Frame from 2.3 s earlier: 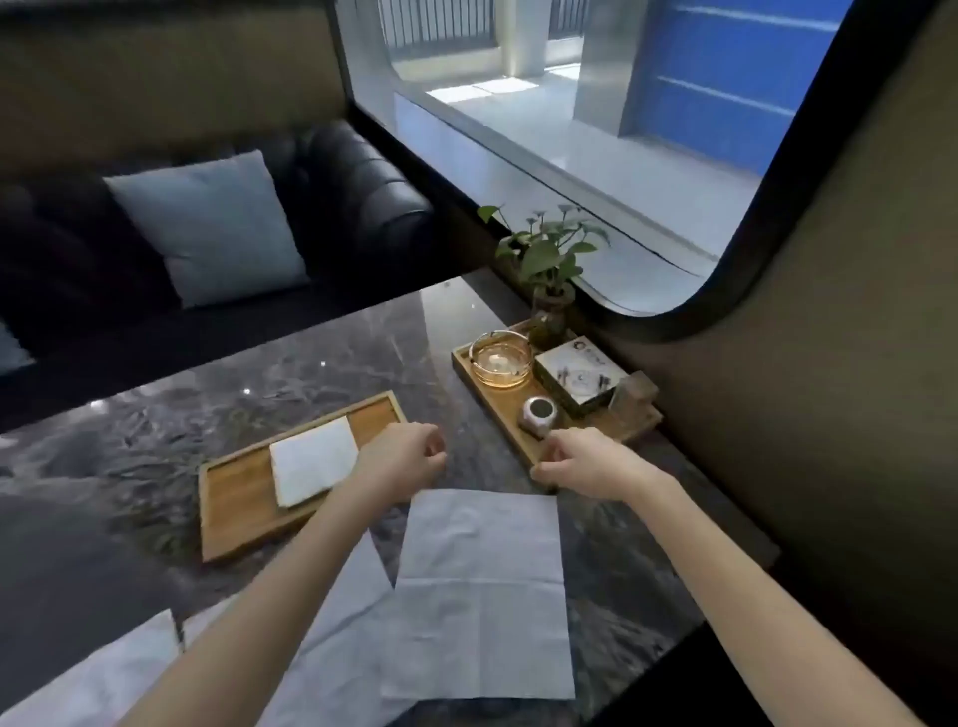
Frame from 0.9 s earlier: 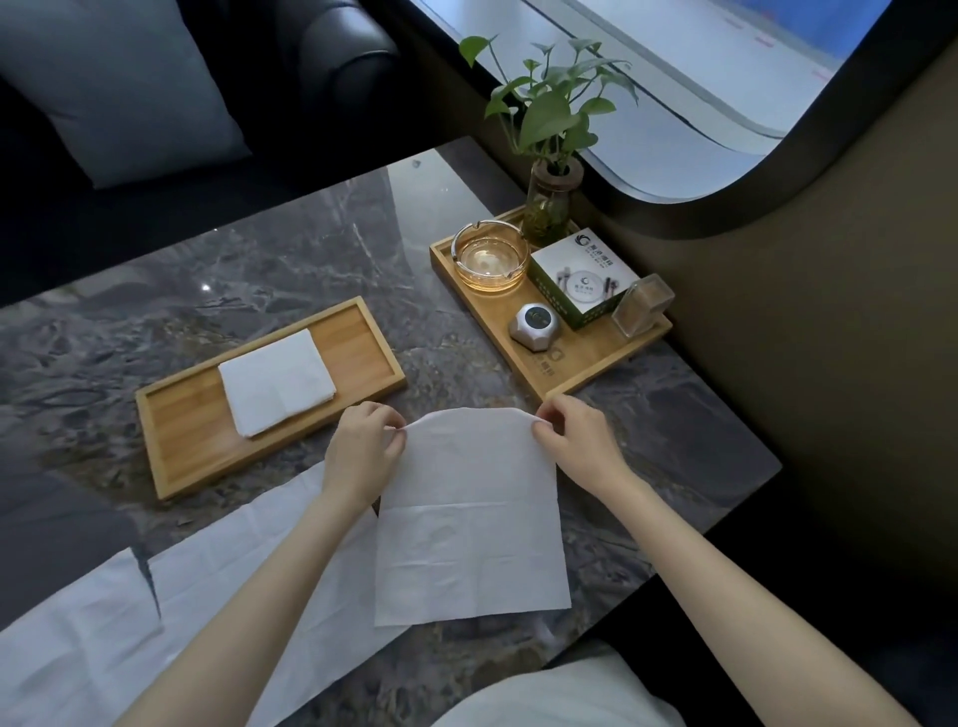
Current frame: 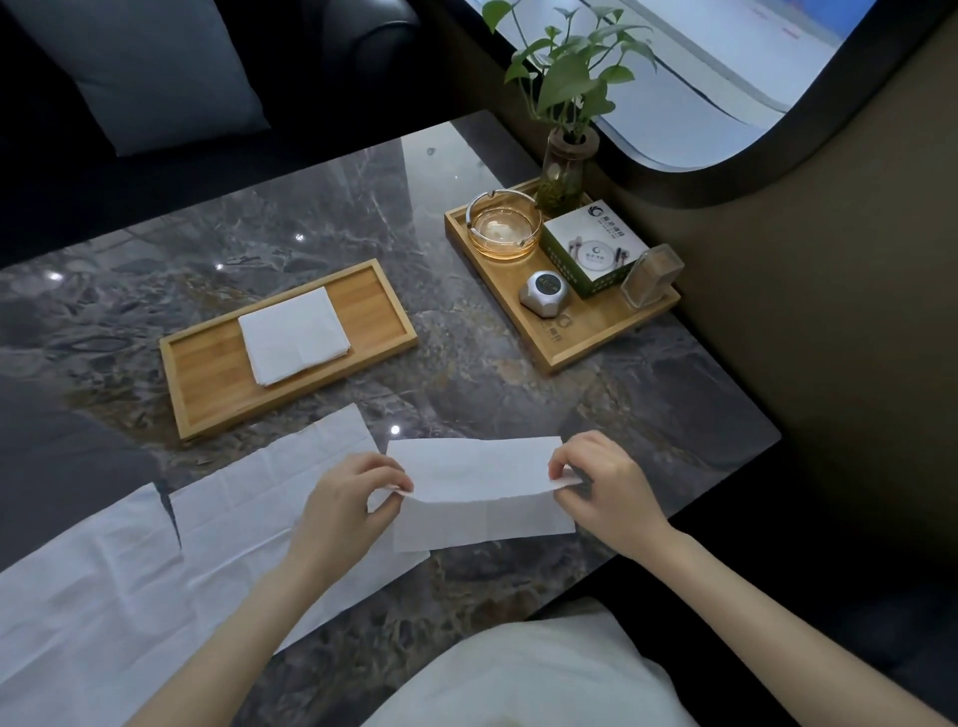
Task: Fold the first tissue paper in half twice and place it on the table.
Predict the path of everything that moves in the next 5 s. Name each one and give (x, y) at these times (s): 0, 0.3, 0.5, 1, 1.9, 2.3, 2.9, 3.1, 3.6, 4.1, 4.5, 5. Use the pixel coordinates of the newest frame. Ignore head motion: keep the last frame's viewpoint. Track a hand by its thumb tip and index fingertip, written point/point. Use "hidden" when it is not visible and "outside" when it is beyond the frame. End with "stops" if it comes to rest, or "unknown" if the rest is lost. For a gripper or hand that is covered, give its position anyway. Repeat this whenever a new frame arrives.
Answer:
white tissue paper: (482, 487) (475, 496) (475, 499) (477, 496) (482, 500) (499, 500) (497, 507) (497, 504) (492, 454) (507, 363) (473, 465) (470, 452)
left hand: (401, 499)/(411, 492) (401, 539)/(408, 533) (401, 538)/(409, 536) (473, 505)/(465, 467) (457, 515)/(448, 472) (499, 479)/(492, 466) (543, 452)/(543, 449) (544, 441)/(541, 441) (498, 382)/(494, 375) (462, 349)/(465, 345) (448, 501)/(454, 498) (427, 452)/(432, 448)
right hand: (564, 484)/(557, 479) (568, 509)/(552, 510) (565, 538)/(553, 524) (496, 508)/(498, 465) (548, 516)/(534, 482) (590, 505)/(580, 487) (568, 532)/(565, 528) (576, 506)/(570, 503) (551, 426)/(562, 395) (544, 356)/(545, 347) (518, 494)/(516, 491) (501, 437)/(503, 438)

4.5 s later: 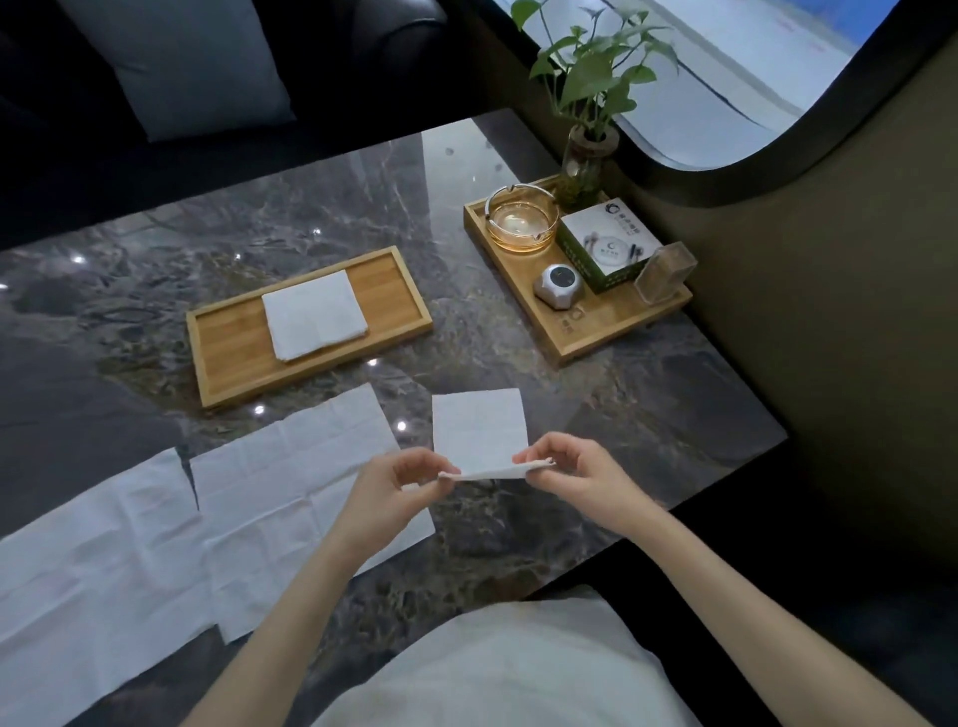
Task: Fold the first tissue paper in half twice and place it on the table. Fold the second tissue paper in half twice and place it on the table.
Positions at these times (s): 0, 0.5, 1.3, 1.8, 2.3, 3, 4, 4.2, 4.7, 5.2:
white tissue paper: (482, 442) (479, 432) (473, 429) (477, 432) (477, 432) (470, 417) (479, 414) stops
white tissue paper: (304, 502) (304, 502) (304, 502) (304, 502) (304, 502) (304, 502) (304, 502) (299, 493) (287, 488) (288, 492)
left hand: (456, 476)/(463, 474) (437, 430)/(442, 426) (456, 425)/(457, 405) (432, 446)/(427, 418) (439, 473)/(446, 445) (453, 449)/(444, 422) (277, 463)/(269, 432) (290, 473)/(278, 440) (311, 433)/(297, 380) (295, 418)/(295, 404)
right hand: (524, 474)/(523, 471) (510, 420)/(512, 421) (492, 426)/(488, 405) (524, 436)/(518, 406) (525, 456)/(511, 442) (497, 427)/(494, 407) (367, 416)/(361, 389) (369, 416)/(364, 396) (330, 408)/(321, 403) (343, 465)/(359, 426)

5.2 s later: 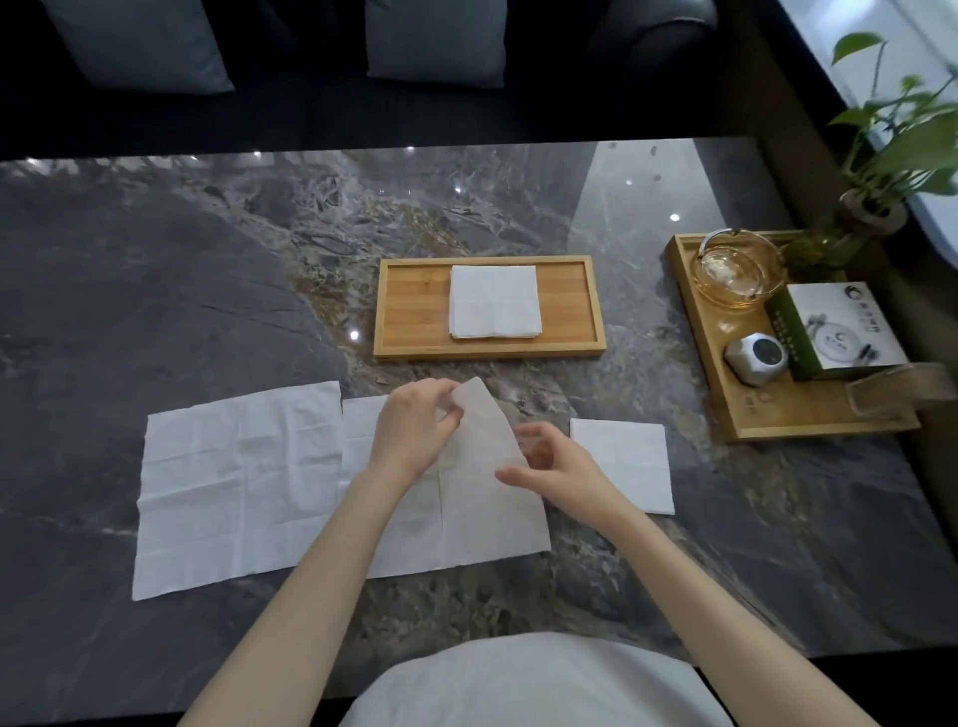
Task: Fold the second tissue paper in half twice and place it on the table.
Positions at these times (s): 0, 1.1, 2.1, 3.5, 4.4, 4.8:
white tissue paper: (446, 480) (504, 490) (472, 508) (483, 517) (481, 525) (481, 528)
left hand: (457, 401)/(459, 387) (394, 447)/(402, 436) (386, 491)/(401, 483) (413, 516)/(396, 484) (536, 478)/(539, 463) (552, 459)/(547, 456)
right hand: (493, 469)/(510, 431) (582, 386)/(577, 397) (551, 470)/(539, 466) (555, 502)/(552, 464) (563, 568)/(556, 546) (570, 555)/(559, 555)

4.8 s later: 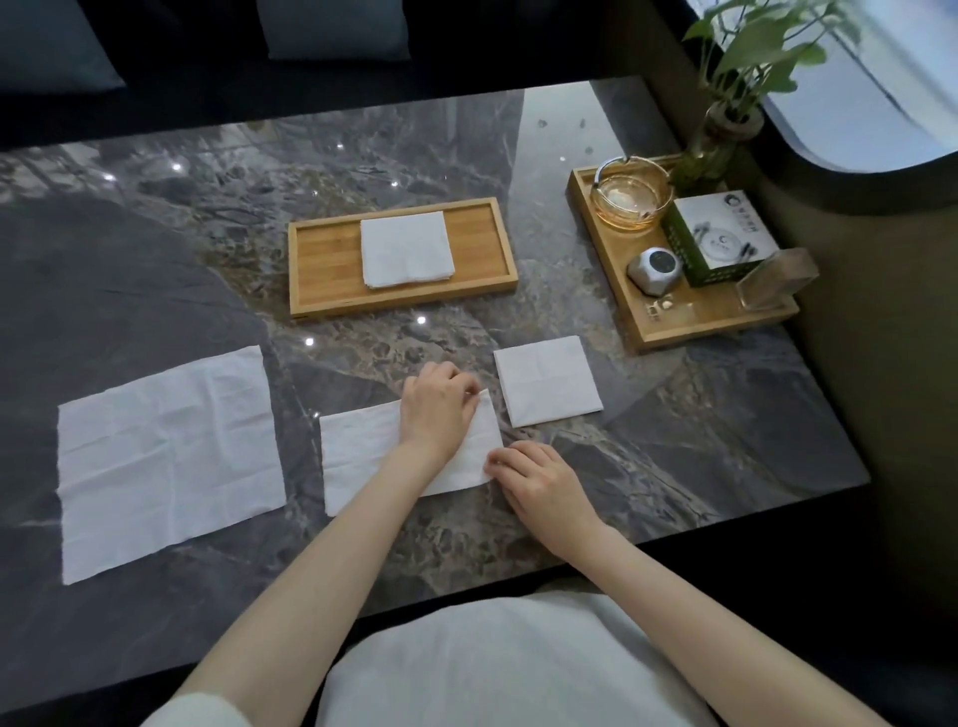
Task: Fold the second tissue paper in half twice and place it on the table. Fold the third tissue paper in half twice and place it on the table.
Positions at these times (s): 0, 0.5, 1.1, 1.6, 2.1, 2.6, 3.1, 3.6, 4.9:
white tissue paper: (409, 453) (416, 442) (389, 309) (387, 405) (391, 411) (393, 411) stops
left hand: (476, 386)/(472, 386) (448, 354)/(448, 356) (337, 276)/(339, 269) (352, 426)/(361, 414) (342, 391)/(344, 388) (381, 426)/(378, 393) (350, 438)/(350, 412) (359, 450)/(365, 435) (181, 398)/(187, 381)
right hand: (500, 468)/(492, 472) (497, 418)/(483, 423) (438, 284)/(435, 281) (439, 401)/(435, 406) (420, 371)/(420, 377) (403, 423)/(392, 398) (430, 418)/(418, 393) (455, 443)/(433, 426) (250, 404)/(257, 395)

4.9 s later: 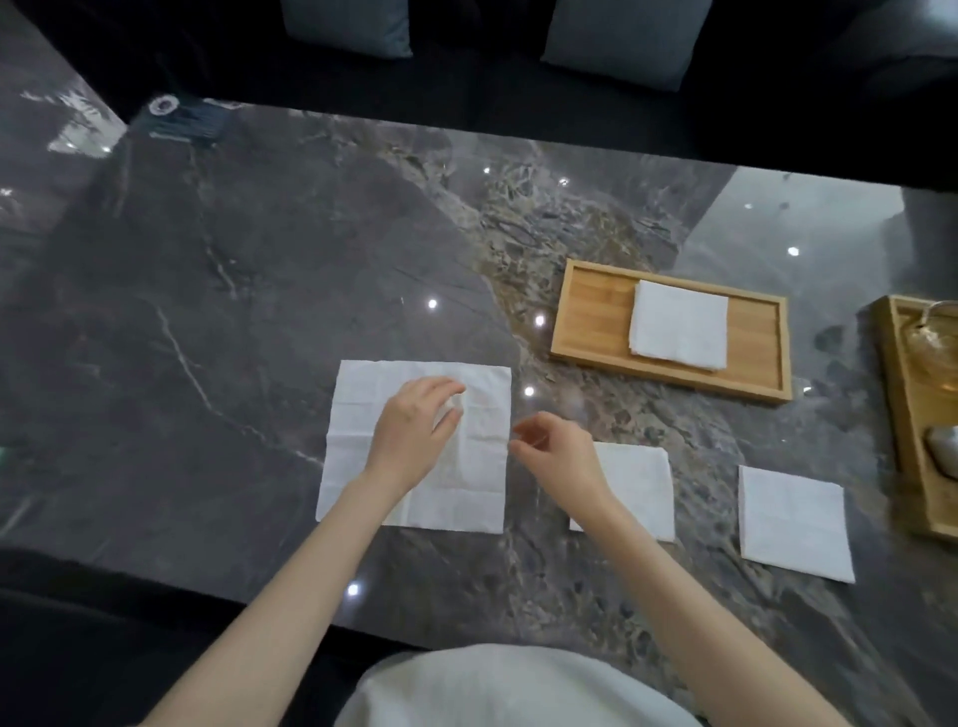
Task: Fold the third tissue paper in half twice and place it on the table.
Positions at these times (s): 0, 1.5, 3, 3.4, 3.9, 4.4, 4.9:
white tissue paper: (419, 445) (431, 429) (444, 443) (443, 442) (449, 466) stops
left hand: (455, 406)/(459, 389) (429, 326)/(432, 327) (390, 368)/(394, 365) (388, 382)/(398, 380) (377, 477)/(385, 476) (390, 485)/(401, 485) (441, 463)/(444, 428)
right hand: (511, 435)/(513, 425) (497, 420)/(517, 393) (508, 389)/(506, 393) (533, 395)/(526, 394) (525, 489)/(513, 479) (520, 499)/(511, 497) (458, 474)/(471, 442)

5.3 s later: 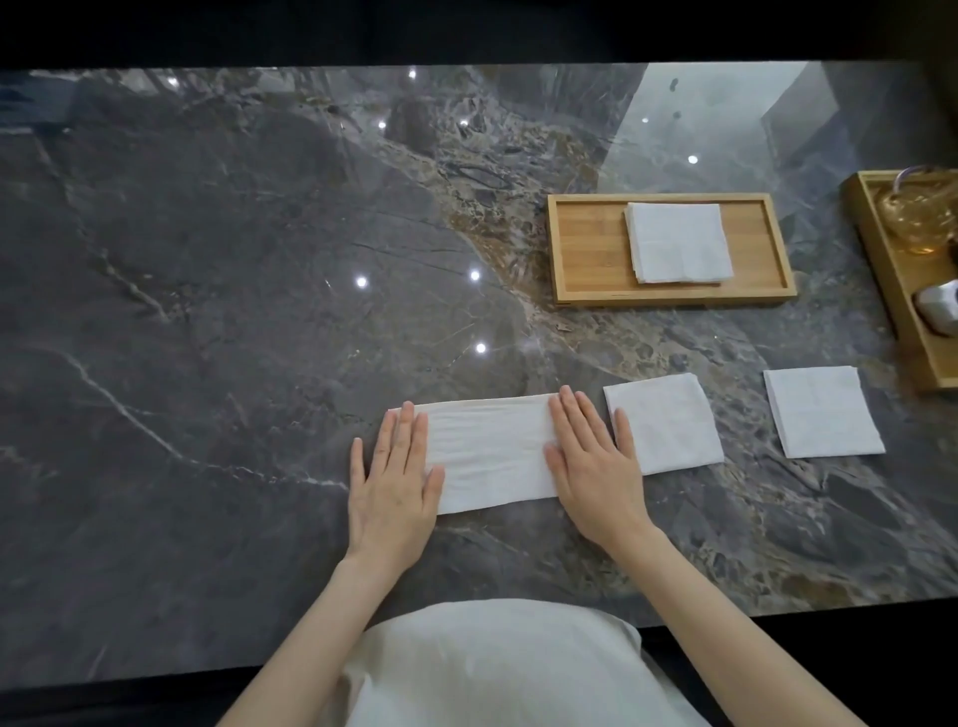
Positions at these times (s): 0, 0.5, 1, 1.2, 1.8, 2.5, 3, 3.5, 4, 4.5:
white tissue paper: (486, 453) (484, 456) (491, 453) (485, 452) (507, 462) (513, 363) (490, 430) (485, 430) (490, 423) (492, 426)
left hand: (431, 459)/(410, 414) (413, 477)/(400, 436) (515, 407)/(515, 397) (555, 406)/(553, 387) (555, 373)/(552, 379) (477, 340)/(479, 326) (453, 466)/(466, 456) (441, 400)/(442, 394) (463, 434)/(463, 407) (444, 447)/(444, 414)
right hand: (553, 438)/(560, 400) (566, 483)/(549, 448) (593, 478)/(583, 464) (587, 489)/(577, 469) (600, 449)/(585, 445) (559, 374)/(569, 354) (540, 461)/(533, 465) (523, 396)/(515, 398) (518, 428)/(508, 403) (553, 441)/(535, 403)

